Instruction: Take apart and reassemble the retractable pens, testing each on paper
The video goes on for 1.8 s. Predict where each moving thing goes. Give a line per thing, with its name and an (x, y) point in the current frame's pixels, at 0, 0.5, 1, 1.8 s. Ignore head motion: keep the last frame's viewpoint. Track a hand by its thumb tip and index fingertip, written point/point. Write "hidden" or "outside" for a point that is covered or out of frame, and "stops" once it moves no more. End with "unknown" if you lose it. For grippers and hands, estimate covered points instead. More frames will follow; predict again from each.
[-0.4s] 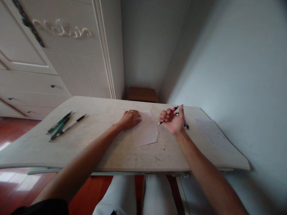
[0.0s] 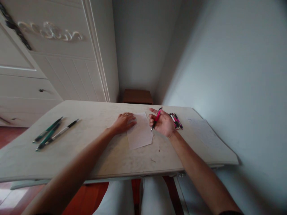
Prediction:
pink retractable pen: (157, 118) (152, 121) (176, 113) (182, 119)
right hand: (160, 110)/(151, 111) (150, 122)/(149, 113) (174, 115)/(170, 118) (181, 117)/(178, 111)

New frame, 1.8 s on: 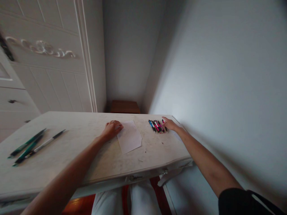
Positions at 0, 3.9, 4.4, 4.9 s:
left hand: (122, 126)/(122, 127) (120, 128)/(121, 128) (120, 128)/(121, 126) (97, 128)/(100, 126)

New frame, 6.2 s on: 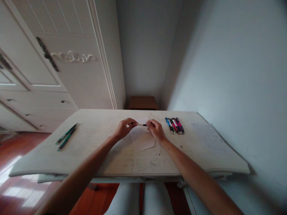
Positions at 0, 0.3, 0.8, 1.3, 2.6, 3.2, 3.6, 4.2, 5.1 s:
white retractable pen (barrel): (139, 124) (135, 124) (135, 121) (133, 121) (133, 121) (133, 121) (133, 120) (134, 118) (131, 119)
left hand: (137, 125)/(137, 124) (132, 124)/(130, 120) (131, 120)/(130, 124) (128, 116)/(127, 125) (128, 117)/(126, 124) (128, 117)/(127, 125) (129, 118)/(128, 122) (130, 119)/(130, 119) (127, 116)/(125, 123)
right hand: (147, 122)/(147, 126) (145, 123)/(145, 123) (146, 116)/(149, 124) (144, 121)/(144, 120) (143, 123)/(145, 123) (145, 121)/(146, 126) (145, 121)/(147, 121) (149, 118)/(150, 117) (147, 121)/(148, 120)

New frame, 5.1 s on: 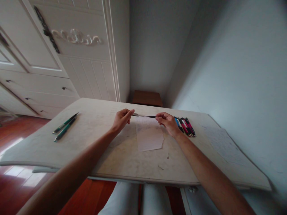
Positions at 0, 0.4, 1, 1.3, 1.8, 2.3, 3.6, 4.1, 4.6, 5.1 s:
black pen grip section: (152, 116) (153, 121) (157, 120) (158, 120) (158, 120) (155, 120) (151, 120) (152, 122) (153, 122) (155, 118)
thin pen ink refill: hidden (147, 122) (150, 122) (151, 122) (151, 122) (146, 122) (143, 121) (143, 122) (142, 122) (142, 124)
left hand: (134, 111)/(131, 119) (135, 113)/(132, 115) (135, 114)/(132, 115) (134, 114)/(133, 115) (133, 121)/(134, 119) (141, 125)/(142, 122) (140, 122)/(141, 122) (139, 121)/(140, 122) stops
right hand: (156, 119)/(156, 117) (156, 122)/(156, 120) (160, 121)/(160, 119) (162, 121)/(162, 119) (162, 121)/(161, 118) (159, 121)/(158, 118) (154, 121)/(153, 119) (155, 122)/(153, 122) (156, 121)/(154, 121) (158, 120)/(158, 117)

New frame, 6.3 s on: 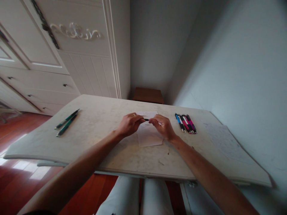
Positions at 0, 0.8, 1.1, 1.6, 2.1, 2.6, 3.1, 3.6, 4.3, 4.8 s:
white retractable pen (barrel): (140, 116) (140, 116) (140, 116) (140, 116) (140, 116) (140, 116) (140, 116) (139, 116) (134, 113) (130, 114)
black pen grip section: (146, 119) (147, 118) (146, 118) (141, 121) stops
small metal pen tip: hidden hidden (152, 119) (158, 116) (155, 120) (155, 120) (155, 120) (155, 120) (152, 118) (149, 116)
left hand: (144, 120)/(143, 122) (145, 120)/(144, 119) (143, 119)/(144, 118) (139, 120)/(143, 117) (138, 117)/(141, 117) (126, 112)/(125, 114) (131, 113)/(128, 117) (135, 116)/(136, 116) (130, 114)/(131, 112) (147, 122)/(147, 118)
right hand: (150, 120)/(149, 124) (149, 121)/(151, 122) (152, 119)/(152, 119) (159, 116)/(156, 116) (156, 120)/(153, 117) (165, 111)/(170, 120) (160, 117)/(166, 124) (156, 117)/(155, 117) (151, 122)/(149, 122) (149, 120)/(147, 115)

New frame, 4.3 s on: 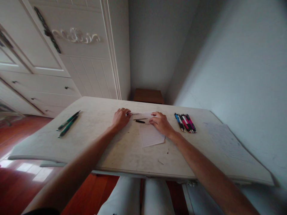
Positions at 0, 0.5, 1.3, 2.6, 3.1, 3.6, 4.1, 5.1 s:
thin pen ink refill: (141, 119) (141, 119) (141, 119) (141, 119) (139, 121) (147, 114) (144, 117) (143, 119)
small metal pen tip: (151, 118) (148, 116) (145, 116) hidden hidden hidden hidden hidden
left hand: (130, 114)/(131, 113) (146, 122)/(146, 118) (142, 119)/(144, 117) (127, 113)/(129, 113) (127, 112)/(128, 114) (130, 113)/(129, 113) (136, 118)/(134, 116) (136, 120)/(135, 118)
right hand: (150, 122)/(148, 122) (148, 120)/(146, 115) (145, 122)/(144, 113) (146, 119)/(140, 114) (142, 120)/(141, 119) (150, 116)/(148, 117) (148, 119)/(146, 119) (149, 120)/(146, 120)

